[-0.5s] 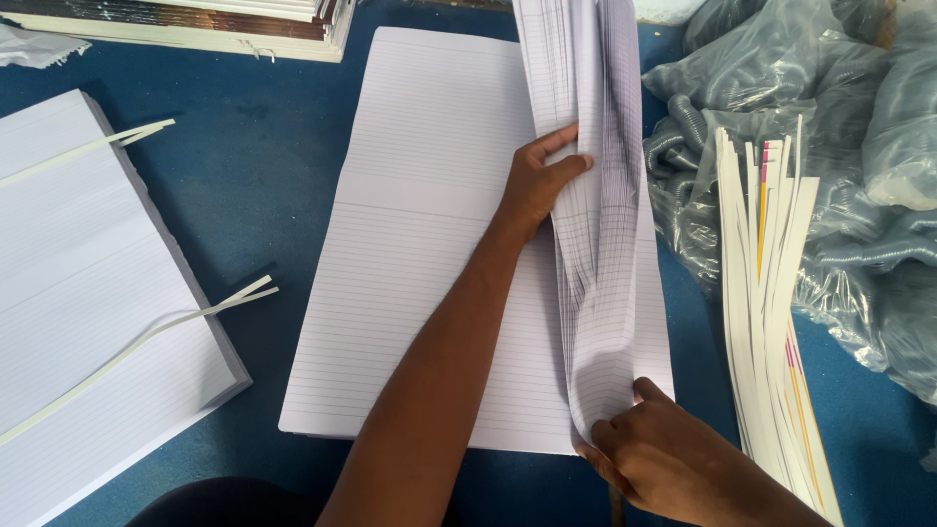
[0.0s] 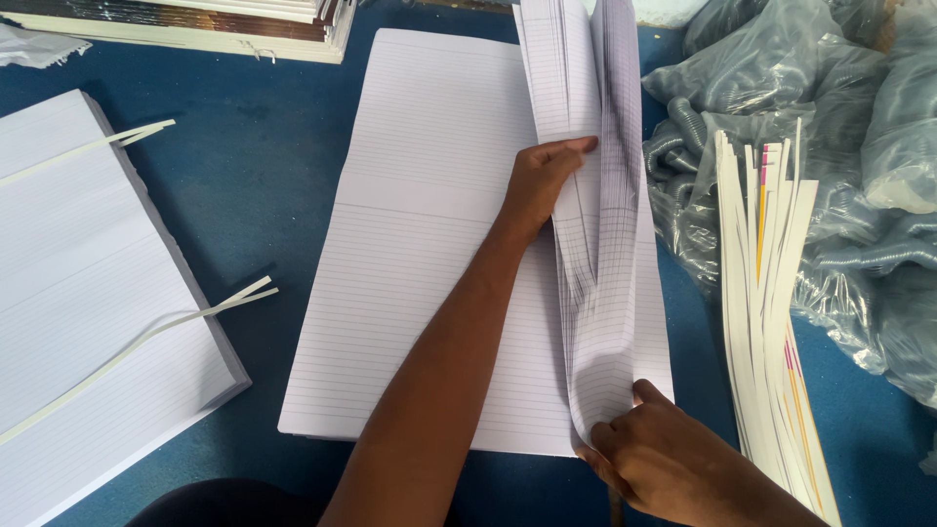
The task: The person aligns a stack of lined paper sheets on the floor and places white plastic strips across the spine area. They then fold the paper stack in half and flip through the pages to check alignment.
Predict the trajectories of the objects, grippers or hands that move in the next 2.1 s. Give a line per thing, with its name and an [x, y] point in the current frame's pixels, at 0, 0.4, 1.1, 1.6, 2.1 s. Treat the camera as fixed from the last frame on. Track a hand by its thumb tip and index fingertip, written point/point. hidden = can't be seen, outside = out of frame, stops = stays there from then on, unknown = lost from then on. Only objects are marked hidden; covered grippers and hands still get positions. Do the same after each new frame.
left hand: [583, 156]/[594, 144] [604, 156]/[596, 145] [598, 160]/[592, 145] [592, 162]/[590, 142] [582, 158]/[597, 142]

